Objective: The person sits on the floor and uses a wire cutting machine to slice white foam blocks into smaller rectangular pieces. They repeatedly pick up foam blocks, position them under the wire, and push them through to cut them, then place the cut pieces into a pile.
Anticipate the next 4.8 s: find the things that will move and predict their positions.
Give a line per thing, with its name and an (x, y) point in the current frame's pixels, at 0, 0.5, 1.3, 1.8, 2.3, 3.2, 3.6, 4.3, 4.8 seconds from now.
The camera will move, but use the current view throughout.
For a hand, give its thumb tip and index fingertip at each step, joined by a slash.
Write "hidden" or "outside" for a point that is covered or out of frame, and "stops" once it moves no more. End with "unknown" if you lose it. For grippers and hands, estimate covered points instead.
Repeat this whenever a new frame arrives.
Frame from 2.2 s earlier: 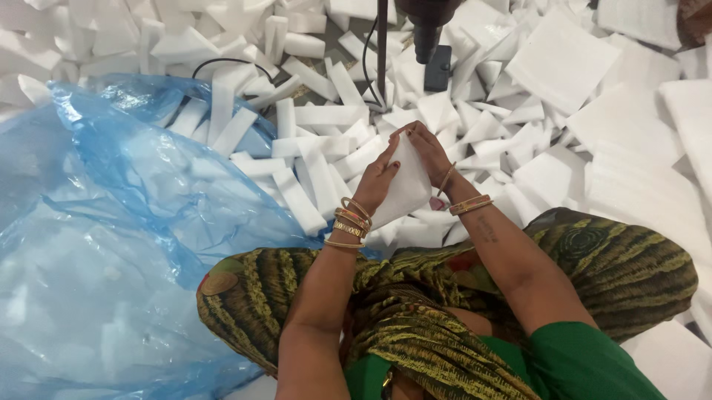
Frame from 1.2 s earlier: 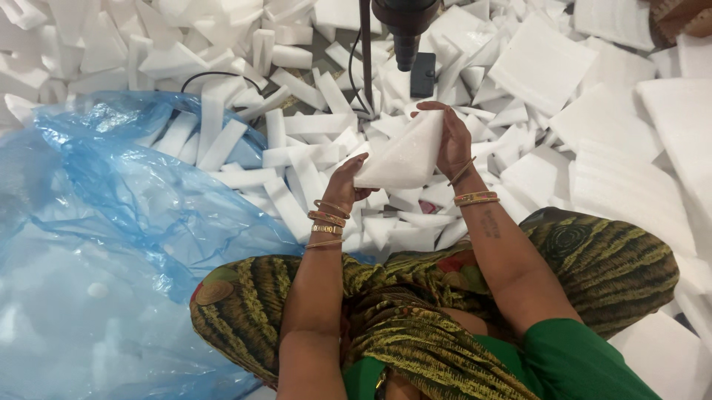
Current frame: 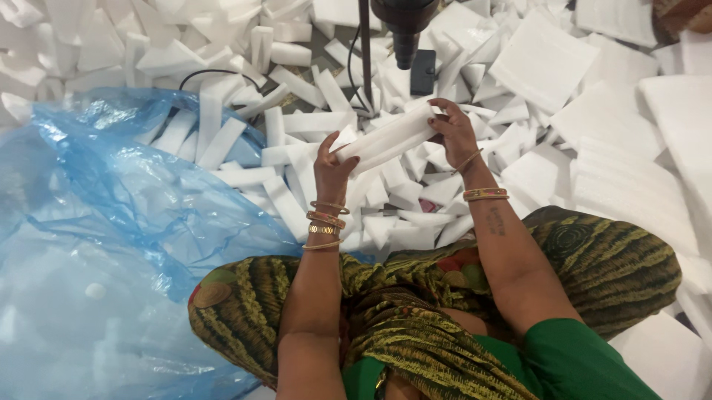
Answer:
long white foam strip: hidden hidden hidden (353, 166) (369, 163) (375, 162) (366, 172) (370, 179) (380, 185)
white foam triangle: hidden hidden hidden hidden (441, 191) (395, 143) (401, 164) stops
left hand: (358, 159)/(339, 132) (354, 162)/(348, 141) (255, 70)/(264, 63) (370, 195)/(356, 176) (369, 175)/(360, 171) (368, 149)/(356, 130) (356, 147)/(355, 133) (363, 153)/(361, 138) (377, 159)/(372, 138)
right hand: (431, 121)/(430, 102) (430, 126)/(427, 114) (407, 193)/(412, 186) (419, 243)/(412, 217) (423, 233)/(414, 197) (406, 150)/(405, 131) (411, 150)/(402, 145) (411, 155)/(407, 137) (410, 159)/(402, 137)

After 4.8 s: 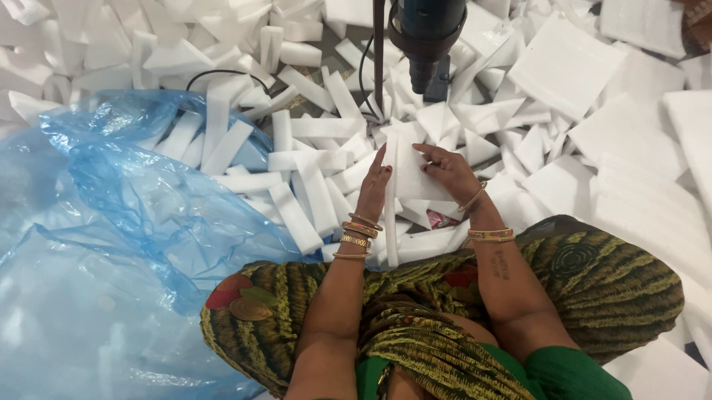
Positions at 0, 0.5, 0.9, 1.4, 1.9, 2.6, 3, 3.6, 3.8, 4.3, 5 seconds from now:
long white foam strip: (390, 194) (396, 194) (407, 161) (421, 177) (407, 199) (362, 172) (320, 171) (350, 167) (353, 166) (368, 168) (373, 178)
white foam triangle: (416, 174) (418, 174) (429, 142) (447, 147) (430, 171) (381, 182) (358, 183) (376, 190) (378, 192) (390, 199) (394, 205)
white foam triangle: hidden hidden hidden hidden hidden hidden hidden (430, 167) (430, 167) (433, 152) (408, 161)
left hand: (388, 169)/(384, 146) (394, 167)/(388, 144) (399, 133)/(400, 110) (409, 135)/(413, 115) (396, 166)/(395, 140) (343, 159)/(362, 150) (324, 157)/(306, 149) (355, 163)/(344, 154) (357, 162)/(347, 153) (370, 163)/(361, 153) (372, 165)/(364, 149)
right hand: (423, 171)/(415, 147) (425, 169)/(417, 145) (433, 132)/(423, 114) (459, 138)/(444, 113) (433, 164)/(421, 140) (403, 190)/(392, 185) (443, 167)/(442, 157) (422, 185)/(420, 177) (423, 182)/(423, 171) (462, 132)/(461, 137) (418, 158)/(418, 131)

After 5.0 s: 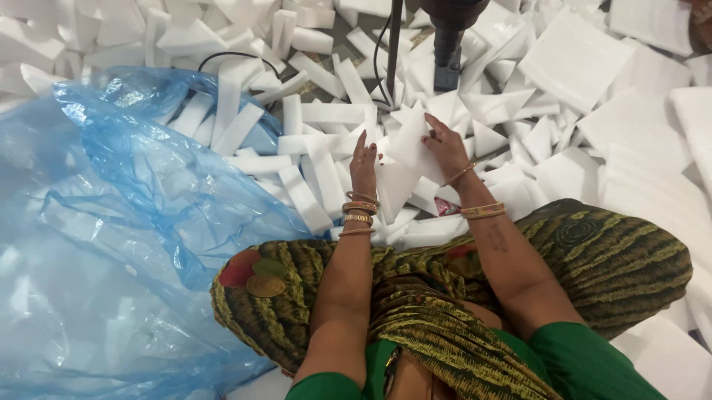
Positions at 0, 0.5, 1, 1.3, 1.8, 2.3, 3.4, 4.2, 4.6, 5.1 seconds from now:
long white foam strip: (374, 161) (392, 177) (393, 179) (395, 173) (408, 134) (426, 148) (411, 179) (416, 188) (412, 169) (418, 164)
white foam triangle: (395, 189) (410, 198) (413, 198) (416, 196) (436, 154) (456, 170) (441, 195) hidden hidden hidden
white foam triangle: (411, 142) (419, 153) (420, 154) (419, 151) (433, 108) (453, 118) (437, 151) (392, 148) hidden hidden
left hand: (374, 147)/(365, 130) (392, 152)/(391, 137) (402, 159)/(391, 137) (398, 151)/(394, 135) (404, 101)/(408, 89) (414, 114)/(419, 93) (419, 164)/(397, 132) (401, 167)/(438, 157) (376, 155)/(389, 148) (404, 163)/(384, 127)
right hand: (421, 139)/(422, 112) (424, 148)/(417, 131) (425, 148)/(420, 130) (427, 149)/(419, 130) (440, 103)/(429, 87) (463, 106)/(452, 80) (437, 143)/(425, 120) (468, 124)/(440, 105) (462, 123)/(445, 95) (450, 121)/(446, 108)

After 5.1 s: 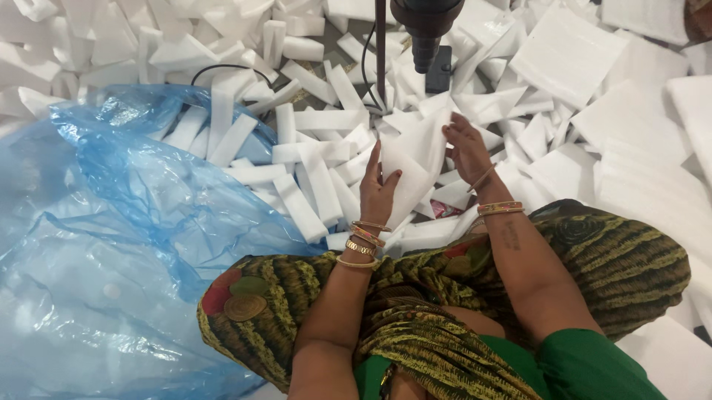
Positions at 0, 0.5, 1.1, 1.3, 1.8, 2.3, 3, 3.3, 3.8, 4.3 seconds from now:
long white foam strip: (414, 172) (409, 186) (411, 178) (412, 156) (395, 104) (410, 164) (416, 192) (419, 199) (409, 183) (383, 151)
left hand: (400, 171)/(377, 136) (408, 181)/(394, 147) (407, 171)/(399, 140) (404, 148)/(403, 121) (387, 83)/(386, 54) (405, 150)/(399, 122) (410, 181)/(404, 147) (416, 183)/(412, 149) (403, 175)/(401, 141) (351, 147)/(353, 132)
right hand: (445, 128)/(442, 113) (419, 148)/(408, 143) (424, 140)/(409, 138) (429, 117)/(413, 113) (411, 62)/(398, 66) (418, 124)/(404, 107) (419, 144)/(399, 129) (421, 138)/(396, 127) (445, 114)/(410, 109) (403, 176)/(401, 134)

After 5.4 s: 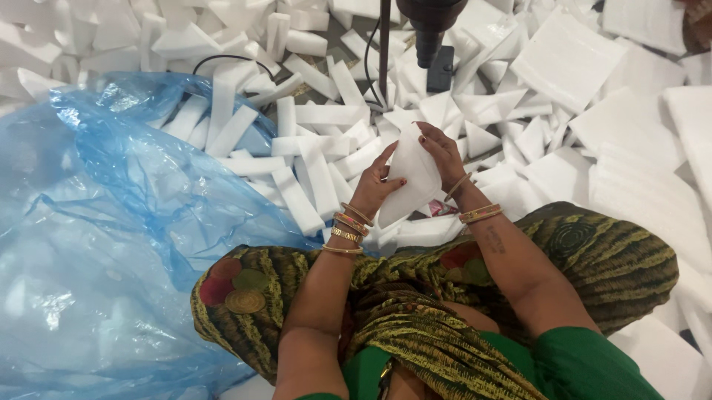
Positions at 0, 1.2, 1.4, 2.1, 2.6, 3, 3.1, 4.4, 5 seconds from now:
long white foam strip: (411, 176) (412, 109) (420, 151) (422, 192) (427, 189) (425, 185) (424, 185) (438, 151) (414, 136)
left hand: (405, 184)/(398, 143) (405, 115)/(395, 72) (414, 156)/(405, 114) (423, 192)/(417, 150) (429, 191)/(422, 150) (424, 186)/(421, 143) (424, 187)/(421, 143) (404, 186)/(392, 132) (369, 151)/(364, 137)
right hand: (423, 140)/(416, 125) (428, 67)/(413, 64) (427, 111)/(410, 96) (432, 149)/(419, 131) (449, 129)/(421, 119) (453, 125)/(432, 134) (452, 126)/(432, 134) (475, 111)/(464, 105) (472, 138)/(466, 101)

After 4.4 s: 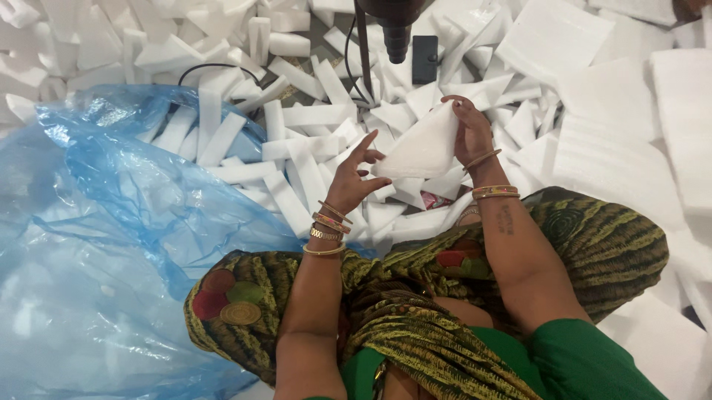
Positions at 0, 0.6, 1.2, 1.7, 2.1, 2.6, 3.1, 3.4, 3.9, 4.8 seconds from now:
long white foam strip: (423, 147) (397, 133) (250, 75) hidden hidden hidden hidden hidden hidden hidden
white foam strip: hidden hidden (353, 160) (353, 160) (353, 160) (353, 160) (351, 157) (352, 147) (363, 138) (339, 178)
left hand: (390, 184)/(374, 131) (353, 151)/(348, 137) (249, 56)/(222, 40) (277, 94)/(271, 84) (326, 190)/(312, 184) (332, 195)/(303, 183) (354, 189)/(336, 170) (354, 181)/(339, 161) (384, 159)/(379, 135) (313, 170)/(301, 155)
right hand: (457, 104)/(446, 98) (455, 132)/(446, 96) (434, 137)/(428, 130) (427, 148)/(424, 144) (415, 186)/(416, 178) (415, 227)/(422, 216) (399, 181)/(414, 168) (404, 153)/(405, 147) (384, 133)/(385, 125) (402, 200)/(417, 190)

